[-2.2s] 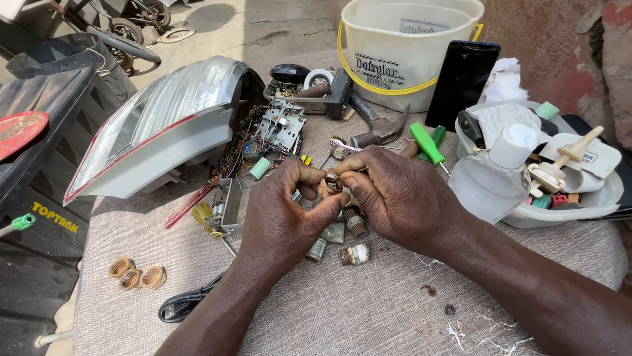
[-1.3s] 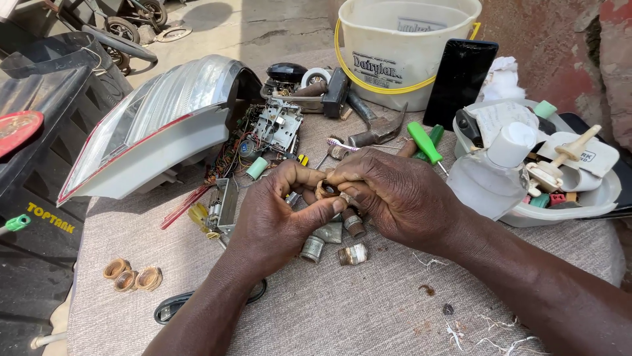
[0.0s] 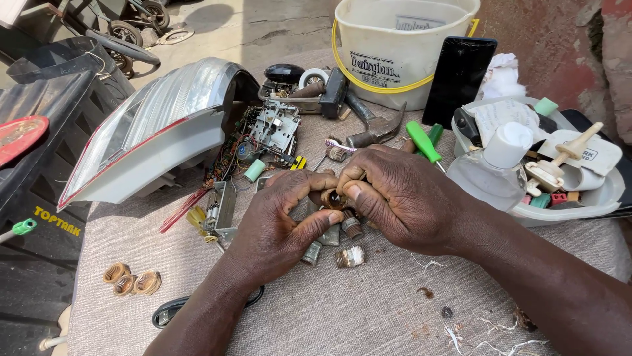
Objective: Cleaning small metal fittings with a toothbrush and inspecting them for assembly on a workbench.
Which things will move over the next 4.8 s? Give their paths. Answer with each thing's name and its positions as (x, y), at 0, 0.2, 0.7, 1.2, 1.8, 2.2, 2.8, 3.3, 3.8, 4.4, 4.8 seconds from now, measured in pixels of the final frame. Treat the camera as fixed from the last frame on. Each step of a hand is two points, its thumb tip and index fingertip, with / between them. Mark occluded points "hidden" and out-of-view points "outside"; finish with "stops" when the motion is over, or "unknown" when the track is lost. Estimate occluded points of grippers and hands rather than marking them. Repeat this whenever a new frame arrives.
rusty brown pipe fitting: (333, 199) (333, 196) (322, 194) (332, 199) (323, 193) (327, 197) (321, 196) (325, 199) (323, 186) (318, 197) (318, 203)
left hand: (343, 215)/(345, 185) (343, 213)/(340, 189) (336, 207)/(333, 187) (344, 214)/(343, 188) (334, 206)/(336, 180) (341, 210)/(333, 186) (330, 209)/(319, 188) (332, 204)/(323, 192) (329, 202)/(321, 181) (329, 214)/(327, 180) (333, 223)/(323, 194)
right hand: (346, 189)/(350, 192) (346, 189)/(344, 188) (354, 188)/(341, 181) (344, 194)/(349, 194) (344, 183)/(334, 183) (338, 176)/(339, 192) (328, 182)/(332, 185) (335, 177)/(338, 182) (354, 168)/(340, 168) (360, 262)/(355, 240) (358, 272)/(351, 255)

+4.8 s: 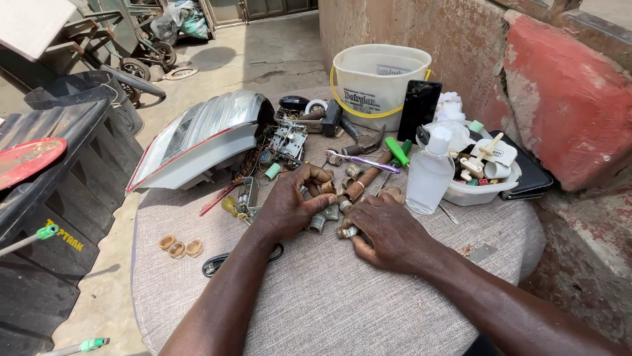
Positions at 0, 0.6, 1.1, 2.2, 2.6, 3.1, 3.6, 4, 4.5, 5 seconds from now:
rusty brown pipe fitting: (325, 187) (347, 205) (344, 206) (340, 203) (341, 202) (315, 195) (293, 188) (298, 189) stops
threaded metal nipple with white tape: (348, 231) (378, 201) (359, 199) (346, 194) (350, 196) (322, 196) (301, 181) (306, 184) (310, 185) (311, 188)
left hand: (336, 201)/(329, 182) (344, 206)/(346, 193) (342, 212)/(344, 196) (337, 208)/(346, 197) (336, 207)/(348, 201) (307, 191)/(326, 184) (281, 182)/(296, 179) (283, 183)/(299, 187) (288, 183)/(301, 193) (290, 183)/(301, 194)
right hand: (353, 236)/(348, 225) (380, 204)/(373, 183) (370, 193)/(355, 178) (344, 197)/(345, 186) (349, 195)/(356, 194) (318, 170)/(344, 197) (305, 179)/(298, 166) (310, 180)/(300, 171) (310, 183)/(304, 174) (312, 191)/(312, 180)

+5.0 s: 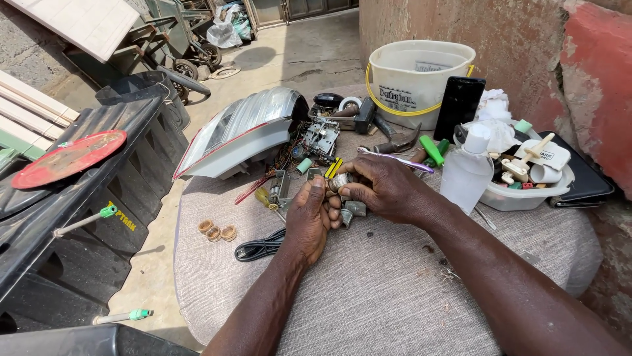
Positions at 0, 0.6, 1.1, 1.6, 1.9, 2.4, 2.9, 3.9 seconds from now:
right hand: (339, 185)/(340, 174) (343, 177)/(350, 177) (346, 164)/(364, 207) (337, 173)/(355, 198) (348, 163)/(368, 206) (336, 188)/(346, 184) (341, 164)/(365, 204) (335, 180)/(355, 194)

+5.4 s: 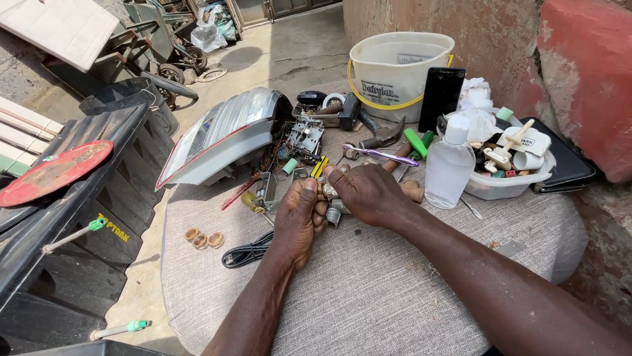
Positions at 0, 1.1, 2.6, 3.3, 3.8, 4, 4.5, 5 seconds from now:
rusty brown pipe fitting: (321, 191) (326, 192) (325, 194) (320, 195) (312, 196) (308, 197) (307, 194) (315, 194)
left hand: (310, 179)/(318, 193) (317, 182)/(326, 191) (343, 196)/(323, 209) (306, 180)/(323, 215) (299, 177)/(315, 214) (299, 174)/(311, 214) (294, 174)/(311, 214) (302, 175)/(314, 214)
right hand: (330, 161)/(358, 204) (335, 161)/(354, 204) (333, 168)/(347, 203) (331, 160)/(354, 209) (316, 175)/(336, 207) (313, 199)/(324, 185) (315, 193)/(322, 186) (318, 174)/(339, 202)

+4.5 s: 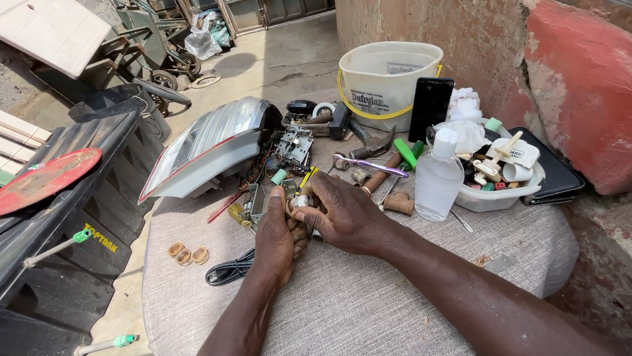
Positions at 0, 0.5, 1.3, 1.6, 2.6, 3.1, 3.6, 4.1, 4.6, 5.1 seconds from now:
left hand: (276, 185)/(294, 227) (284, 187)/(298, 227) (288, 192)/(304, 230) (291, 188)/(299, 229) (272, 187)/(292, 224) (283, 193)/(304, 225) (275, 192)/(297, 223) stops
right hand: (297, 207)/(305, 198) (299, 187)/(321, 215) (313, 174)/(326, 218) (302, 184)/(320, 208) (303, 182)/(317, 193) (306, 182)/(322, 206) (299, 198)/(303, 194) (299, 200)/(295, 188) (292, 215)/(291, 182) (299, 213)/(292, 184)

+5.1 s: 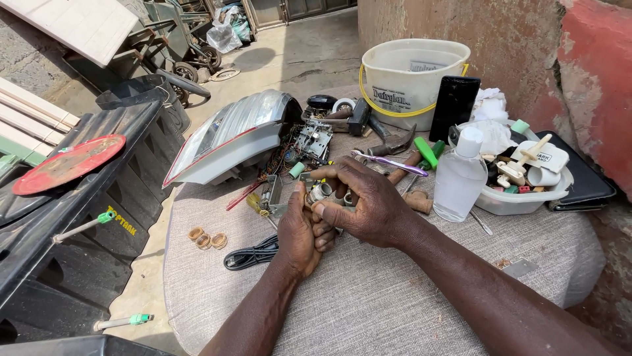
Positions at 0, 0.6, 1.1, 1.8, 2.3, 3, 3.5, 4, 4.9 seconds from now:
threaded metal nipple with white tape: (319, 192) (318, 195) (325, 199) (332, 193) (330, 185) (317, 195) (322, 195) (319, 190) (324, 193)
right hand: (319, 204)/(314, 175) (319, 204)/(309, 179) (324, 200)/(311, 193) (328, 197)/(315, 187) (331, 193)/(322, 172) (319, 201)/(311, 181) (321, 200)/(314, 183) (323, 192)/(311, 177) (322, 194)/(320, 186)

